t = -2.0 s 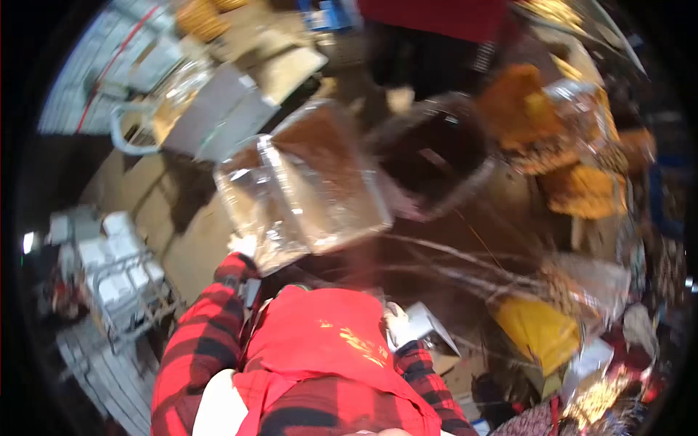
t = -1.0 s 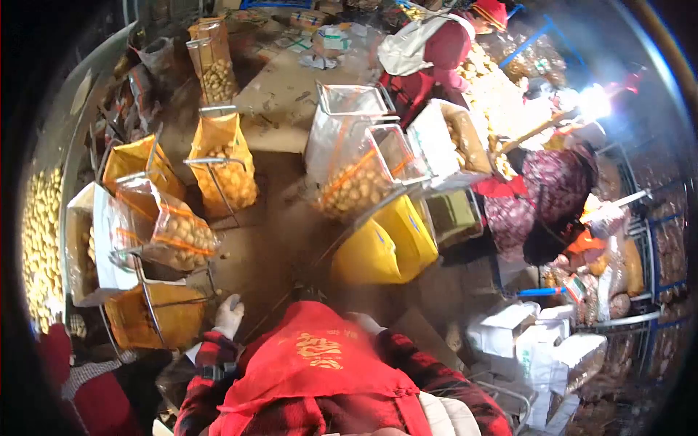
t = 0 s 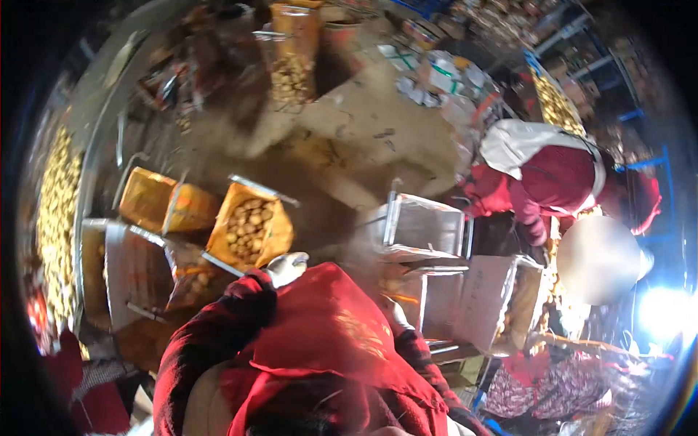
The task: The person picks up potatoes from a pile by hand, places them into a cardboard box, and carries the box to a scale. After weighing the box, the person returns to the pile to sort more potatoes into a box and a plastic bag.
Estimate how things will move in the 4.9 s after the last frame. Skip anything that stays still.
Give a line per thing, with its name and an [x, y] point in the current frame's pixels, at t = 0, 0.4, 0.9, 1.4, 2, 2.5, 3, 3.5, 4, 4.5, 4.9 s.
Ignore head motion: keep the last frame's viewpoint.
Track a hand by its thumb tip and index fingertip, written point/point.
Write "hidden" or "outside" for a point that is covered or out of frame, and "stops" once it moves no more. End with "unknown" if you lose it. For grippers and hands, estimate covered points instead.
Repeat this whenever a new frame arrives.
left hand: [303, 264]/[305, 256] [347, 210]/[349, 205] [398, 128]/[402, 133] [511, 39]/[513, 46] [535, 34]/[539, 40] [526, 56]/[533, 62] [544, 96]/[545, 101] [549, 116]/[548, 120] [556, 117]/[555, 124] [559, 113]/[556, 119] [560, 111]/[561, 117]
right hand: [376, 303]/[376, 294] [417, 271]/[417, 264] [424, 186]/[430, 186] [416, 190]/[416, 195] [493, 102]/[493, 104] [495, 101]/[496, 105] [524, 119]/[525, 123] [548, 124]/[553, 127] [553, 134]/[554, 142] [560, 128]/[566, 132] [570, 124]/[576, 128]

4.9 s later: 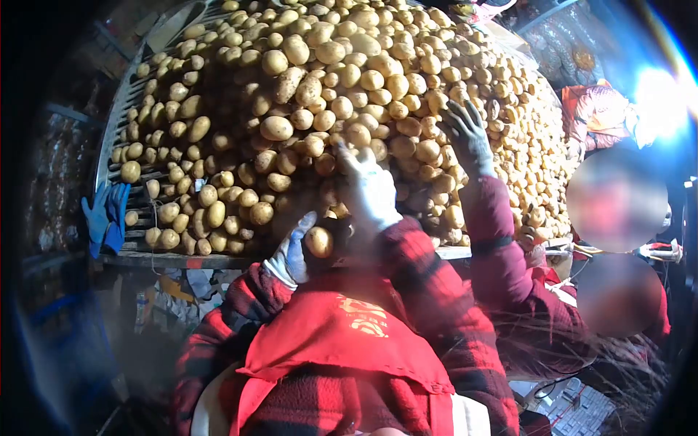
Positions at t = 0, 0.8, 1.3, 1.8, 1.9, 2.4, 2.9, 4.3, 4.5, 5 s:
handful of yellow potatoes: [318, 242] [347, 224] [334, 213] [341, 198] [343, 205] [326, 207] [387, 273] [448, 289] [448, 281] [445, 274]
round yellow potato: hidden hidden hidden hidden hidden [418, 165] [434, 321] [486, 343] [501, 321] [486, 312]
left hand: [313, 229]/[328, 216] [363, 199]/[388, 198] [344, 182]/[377, 181] [354, 165]/[391, 172] [338, 169]/[374, 174] [302, 175]/[346, 171] [418, 252]/[437, 277] [491, 283]/[487, 292] [491, 273]/[488, 294] [487, 261]/[487, 289]
right hand: [341, 181]/[344, 148] [450, 217]/[460, 199] [453, 189]/[472, 169] [410, 188]/[418, 155] [406, 192]/[410, 160] [427, 167]/[420, 148] [447, 311]/[434, 298] [501, 337]/[496, 310] [507, 338]/[504, 313] [491, 318]/[491, 304]

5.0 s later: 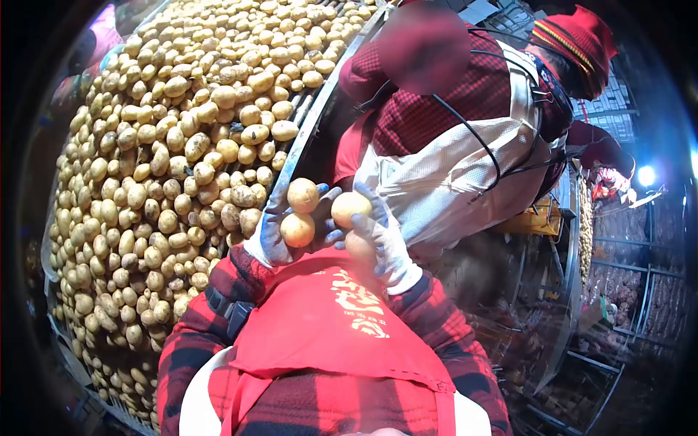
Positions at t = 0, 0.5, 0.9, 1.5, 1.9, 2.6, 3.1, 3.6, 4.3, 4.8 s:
clear plastic box liner: hidden hidden hidden [390, 53] [390, 53] [390, 53] [390, 53] [390, 53] [393, 39] [387, 56]
handful of yellow potatoes: [301, 214] [312, 214] [321, 192] [364, 72] [388, 22] [380, 72] [380, 72] [380, 72] hidden hidden
round yellow potato: [351, 210] [359, 182] [410, 195] [445, 188] [444, 139] [443, 76] [452, 62] hidden hidden hidden
left hand: [283, 182]/[328, 187] [288, 181]/[327, 187] [316, 155]/[348, 159] [381, 39]/[402, 52] [396, 20]/outside [396, 66]/[397, 59] [365, 59]/[362, 69] [384, 54]/[383, 58] [407, 50]/[405, 56] [384, 78]/[386, 85]
right hand: [356, 215]/[353, 188] [355, 196]/[370, 162] [424, 203]/[414, 177] [454, 192]/[447, 178] [454, 144]/[449, 136] [458, 78]/[451, 74] [461, 57]/[447, 57] [435, 48]/[440, 44] [414, 47]/[408, 43] [410, 34]/[412, 36]

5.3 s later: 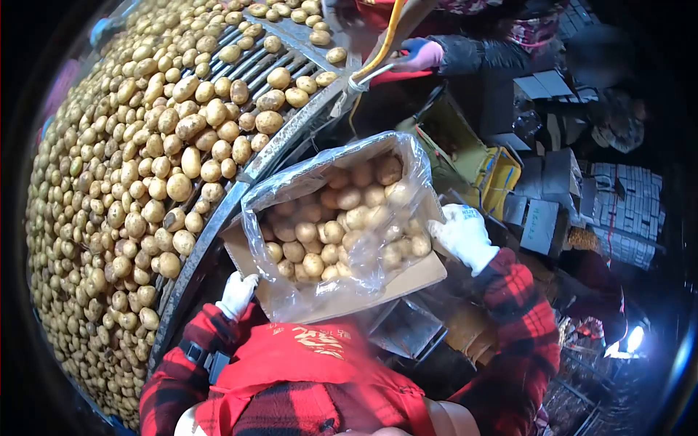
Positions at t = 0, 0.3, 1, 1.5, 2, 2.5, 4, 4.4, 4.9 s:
white cardboard box of potatoes: [336, 229] [344, 287] [317, 405] outside outside [456, 429] [553, 285] [582, 224] [592, 170]
clear plastic box liner: [338, 223] [345, 292] [323, 430] outside outside outside [569, 290] [595, 227] [604, 170]
left hand: [256, 276]/[260, 279] [240, 305]/[244, 307] [229, 397]/[226, 391] outside/[370, 434] outside [472, 421]/[469, 413] [571, 255]/[565, 248] [586, 201]/[582, 198] [597, 148]/[594, 146]
right hand: [430, 225]/[440, 222] [434, 343]/[450, 341] outside outside outside outside [559, 338]/[558, 337] [598, 267]/[596, 271] [611, 205]/[611, 208]

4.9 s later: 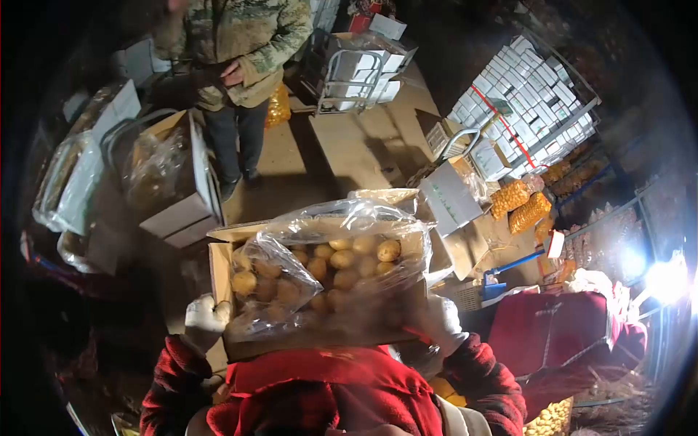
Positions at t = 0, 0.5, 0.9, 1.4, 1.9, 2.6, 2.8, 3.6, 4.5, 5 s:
white cardboard box of potatoes: [321, 281] [339, 146] [360, 102] [375, 82] [381, 67] [432, 86] [442, 88] [453, 83] [474, 102] [473, 115]
clear plastic box liner: [329, 269] [346, 145] [364, 104] [381, 84] [388, 68] [435, 89] [446, 92] [456, 86] [475, 105] [474, 117]
left hand: [225, 304]/[219, 310] [272, 145]/[266, 152] [303, 96]/[299, 100] [334, 69]/[330, 72] [345, 59]/[341, 64] [406, 70]/[403, 69] [420, 72]/[415, 72] [434, 69]/[430, 69] [462, 90]/[459, 89] [462, 104]/[459, 103]
right hand: [415, 312]/[422, 313] [399, 187]/[405, 190] [404, 132]/[405, 136] [408, 111]/[409, 111] [416, 85]/[417, 88] [451, 107]/[451, 111] [462, 110]/[462, 113] [468, 99]/[470, 102] [481, 115]/[481, 118] [478, 125]/[478, 128]

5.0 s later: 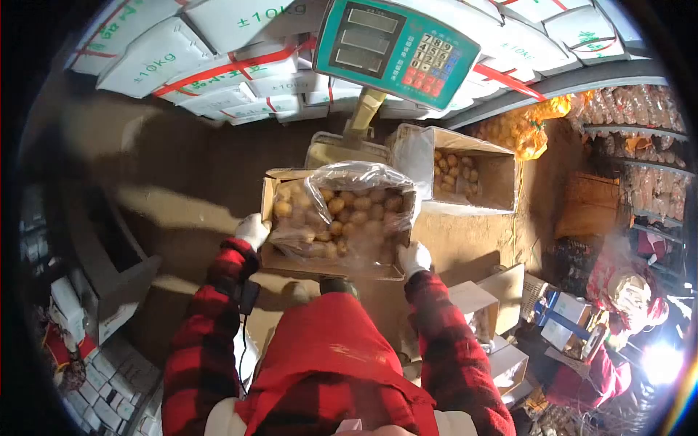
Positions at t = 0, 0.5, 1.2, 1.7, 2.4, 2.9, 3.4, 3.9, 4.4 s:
clear plastic box liner: [344, 213] [344, 215] [344, 215] [351, 218] [341, 227] stops
handful of brownish potatoes: hidden hidden hidden hidden [360, 246] [348, 231] [350, 225] [353, 226] [388, 219]
left hand: [269, 222]/[260, 221] [243, 243]/[235, 235] [232, 254]/[224, 243] [313, 246]/[308, 215] [327, 248]/[327, 228] [337, 241]/[340, 217] [346, 240]/[347, 212] [350, 239]/[349, 215] [388, 240]/[376, 203]
right hand: [399, 249]/[405, 251] [396, 305]/[405, 297] [395, 332]/[398, 326] [360, 252]/[372, 240] [378, 256]/[381, 234] [350, 242]/[354, 224] [350, 220]/[347, 219] [352, 215]/[345, 218] [387, 219]/[377, 202]

